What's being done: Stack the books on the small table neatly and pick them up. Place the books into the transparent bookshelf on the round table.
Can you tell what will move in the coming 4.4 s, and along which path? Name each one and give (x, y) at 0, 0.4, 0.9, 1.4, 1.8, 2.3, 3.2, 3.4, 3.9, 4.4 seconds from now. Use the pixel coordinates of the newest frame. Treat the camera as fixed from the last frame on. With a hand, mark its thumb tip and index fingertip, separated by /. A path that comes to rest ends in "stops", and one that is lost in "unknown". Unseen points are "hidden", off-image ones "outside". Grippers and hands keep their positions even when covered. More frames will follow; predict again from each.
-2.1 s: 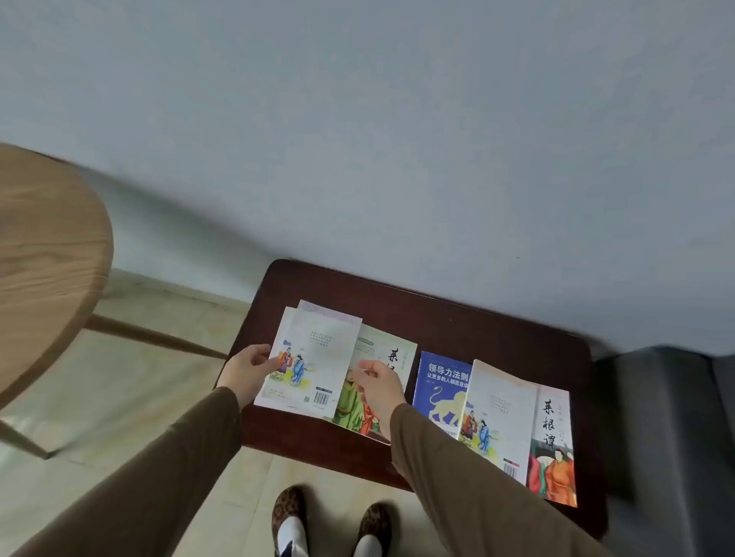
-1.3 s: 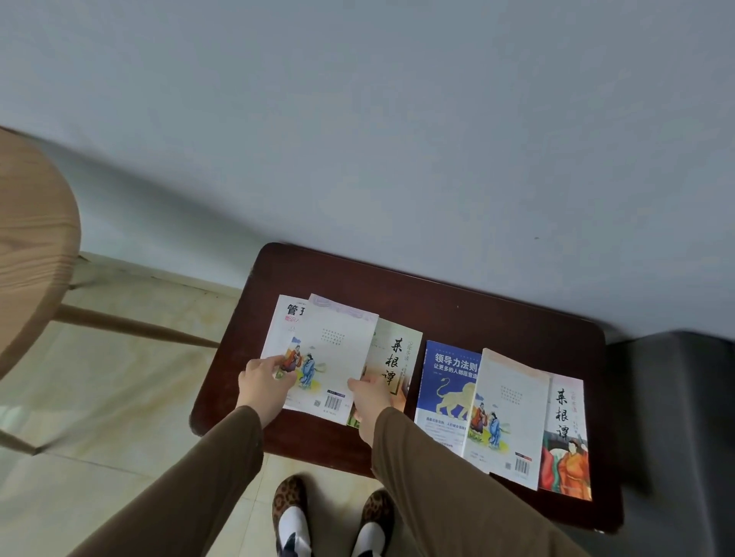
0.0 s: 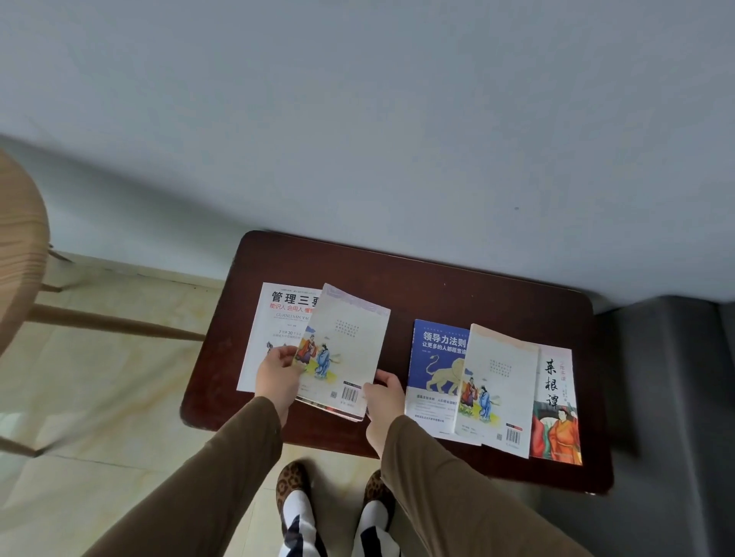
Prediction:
paperback with lilac-edged cover: (341, 350) (288, 335) (289, 336) (293, 353) (281, 363) (164, 392) outside outside outside outside
paperback with pale green cover: (333, 409) (282, 394) (285, 405) (288, 416) (279, 438) hidden hidden hidden hidden hidden
left hand: (298, 364)/(297, 355) (250, 361)/(246, 344) (258, 358)/(245, 352) (273, 370)/(264, 370) (258, 381)/(251, 384) (134, 427)/(136, 425) outside outside outside outside
right hand: (367, 391)/(368, 375) (324, 373)/(323, 355) (314, 378)/(311, 365) (332, 381)/(330, 381) (330, 380)/(324, 373) (238, 384)/(238, 388) outside outside outside outside

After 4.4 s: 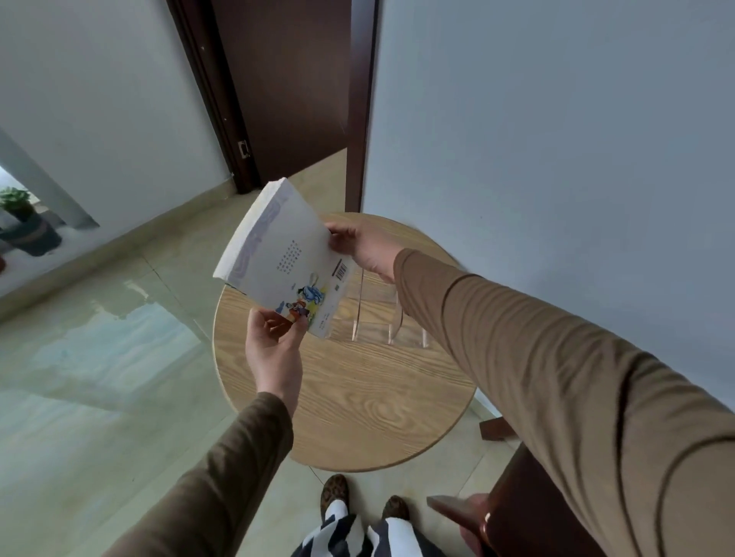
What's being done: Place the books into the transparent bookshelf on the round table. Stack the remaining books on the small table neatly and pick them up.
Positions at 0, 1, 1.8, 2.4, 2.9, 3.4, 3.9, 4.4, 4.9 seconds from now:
paperback with lilac-edged cover: (292, 260) (339, 279) stops
left hand: (303, 320)/(287, 321) (345, 323)/(336, 329) (363, 353)/(352, 348) (524, 474)/(521, 462) outside outside outside outside outside
right hand: (333, 243)/(319, 235) (341, 262)/(341, 242) (420, 314)/(422, 305) (577, 514)/(579, 500) outside outside outside outside outside

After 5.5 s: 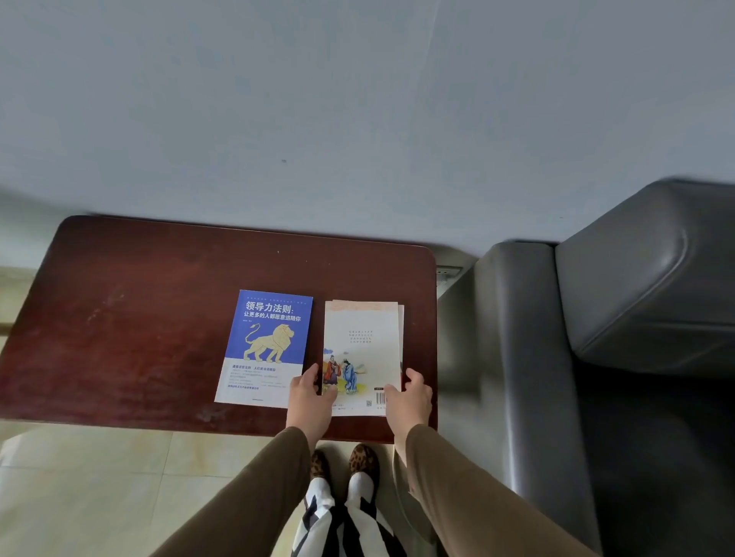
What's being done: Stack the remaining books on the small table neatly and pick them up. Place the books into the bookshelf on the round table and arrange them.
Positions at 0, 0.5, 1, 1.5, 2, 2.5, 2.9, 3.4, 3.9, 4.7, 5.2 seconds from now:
paperback with peach-edged cover: (362, 358) (358, 361) (269, 351) (264, 349) (265, 354) (233, 369) (93, 466) outside outside outside hidden
paperback with orange-robed figure: (401, 339) (398, 342) (317, 319) (311, 317) (310, 321) (284, 325) (176, 357) outside hidden hidden hidden
left hand: (331, 384)/(315, 363) (328, 378)/(322, 374) (233, 368)/(231, 359) (235, 370)/(228, 358) (243, 367)/(241, 371) (207, 389)/(209, 394) (67, 502)/(83, 502) outside outside outside outside
right hand: (390, 384)/(404, 369) (386, 384)/(393, 376) (308, 372)/(307, 358) (298, 382)/(304, 358) (304, 368)/(307, 366) (286, 361)/(294, 358) (196, 418)/(190, 395) outside outside outside outside

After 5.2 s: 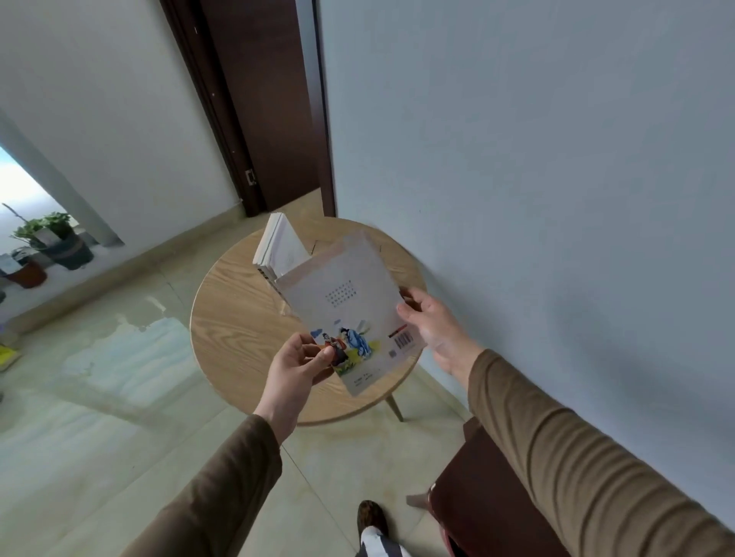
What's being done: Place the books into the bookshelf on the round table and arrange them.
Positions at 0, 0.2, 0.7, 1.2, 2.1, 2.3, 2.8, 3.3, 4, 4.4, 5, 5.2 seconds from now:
paperback with lilac-edged cover: (288, 247) (288, 247) (288, 247) (288, 247) (288, 247) (288, 247) (288, 247) (292, 252) (298, 252) (303, 240) (287, 200) (269, 188)
paperback with pale green cover: hidden hidden hidden hidden hidden hidden hidden hidden (240, 200) (201, 164) stops
paperback with peach-edged cover: (350, 311) (337, 255) (311, 210) (334, 224) (358, 223) (357, 224) (299, 200) stops
left hand: (329, 350)/(327, 346) (328, 318)/(319, 302) (333, 289)/(315, 276) (352, 295)/(334, 286) (367, 293)/(359, 289) (367, 293)/(359, 292) (308, 272)/(301, 262) (272, 246)/(267, 239) (271, 251)/(269, 241) (281, 205)/(277, 186) (239, 165)/(233, 165) (219, 180)/(209, 186)
right hand: (396, 303)/(388, 290) (381, 259)/(371, 249) (349, 228)/(332, 222) (352, 245)/(341, 237) (356, 242)/(348, 235) (358, 244)/(353, 236) (318, 213)/(317, 203) (271, 234)/(291, 236) (296, 242)/(299, 245) (304, 209)/(295, 217) (308, 114)/(290, 122) (275, 126)/(276, 140)

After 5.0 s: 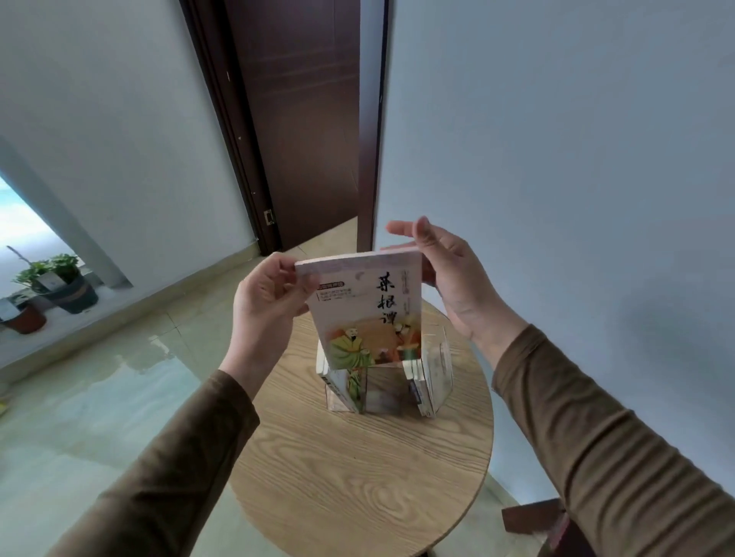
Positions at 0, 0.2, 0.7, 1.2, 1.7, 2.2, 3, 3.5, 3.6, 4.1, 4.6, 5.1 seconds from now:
paperback with lilac-edged cover: (365, 310) (342, 294) (340, 333) (343, 347) (347, 353) (346, 341) stops
paperback with peach-edged cover: (434, 368) (434, 368) (434, 368) (434, 368) (434, 368) (434, 368) (434, 368) (448, 346) (449, 346) (460, 355) (485, 338) (504, 311)
left hand: (317, 276)/(311, 279) (293, 296)/(283, 308) (321, 370)/(308, 330) (327, 378)/(317, 347) (338, 379)/(327, 335) (334, 379)/(326, 338) (395, 364)/(385, 327) (417, 365)/(397, 329) (418, 366)/(399, 329) (416, 367)/(399, 331) (412, 340)/(398, 312) (448, 288)/(452, 276)
right hand: (414, 226)/(387, 231) (365, 231)/(362, 245) (325, 277)/(326, 282) (333, 294)/(333, 297) (352, 343)/(344, 315) (330, 395)/(345, 335) (426, 354)/(430, 329) (412, 343)/(417, 335) (411, 344)/(419, 332) (435, 345)/(429, 356) (480, 309)/(475, 327) (482, 260)/(473, 260)

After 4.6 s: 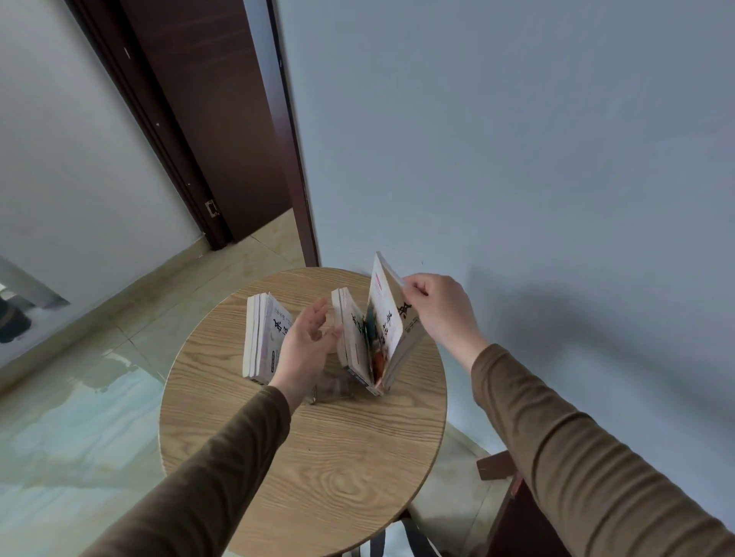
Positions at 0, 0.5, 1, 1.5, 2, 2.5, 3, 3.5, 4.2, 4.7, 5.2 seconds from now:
paperback with lilac-edged cover: (277, 335) (277, 335) (277, 335) (277, 335) (277, 335) (277, 335) (277, 335) (277, 335) (283, 348) (291, 317) (305, 300)
paperback with peach-edged cover: (393, 322) (388, 296) (357, 295) (363, 333) (370, 340) (360, 330) (358, 329) (365, 339) (370, 339) (362, 344) (360, 341)
transparent acrylic book rack: (330, 364) (330, 364) (330, 364) (330, 364) (330, 364) (330, 364) (330, 364) (330, 364) (324, 353) (324, 346) (331, 334)
left hand: (343, 326)/(327, 298) (358, 270)/(361, 256) (332, 309)/(324, 271) (358, 377)/(340, 318) (364, 368)/(350, 317) (359, 361)/(347, 314) (354, 364)/(345, 317) (313, 333)/(296, 291) (242, 345)/(274, 352) (243, 297)/(283, 313) (255, 264)/(283, 286)
right hand: (407, 285)/(405, 304) (390, 235)/(382, 236) (359, 221)/(359, 238) (336, 277)/(338, 287) (353, 299)/(355, 287) (358, 385)/(363, 330) (353, 381)/(366, 329) (376, 367)/(375, 313) (380, 326)/(380, 319) (377, 340)/(381, 327) (366, 342)/(376, 332)

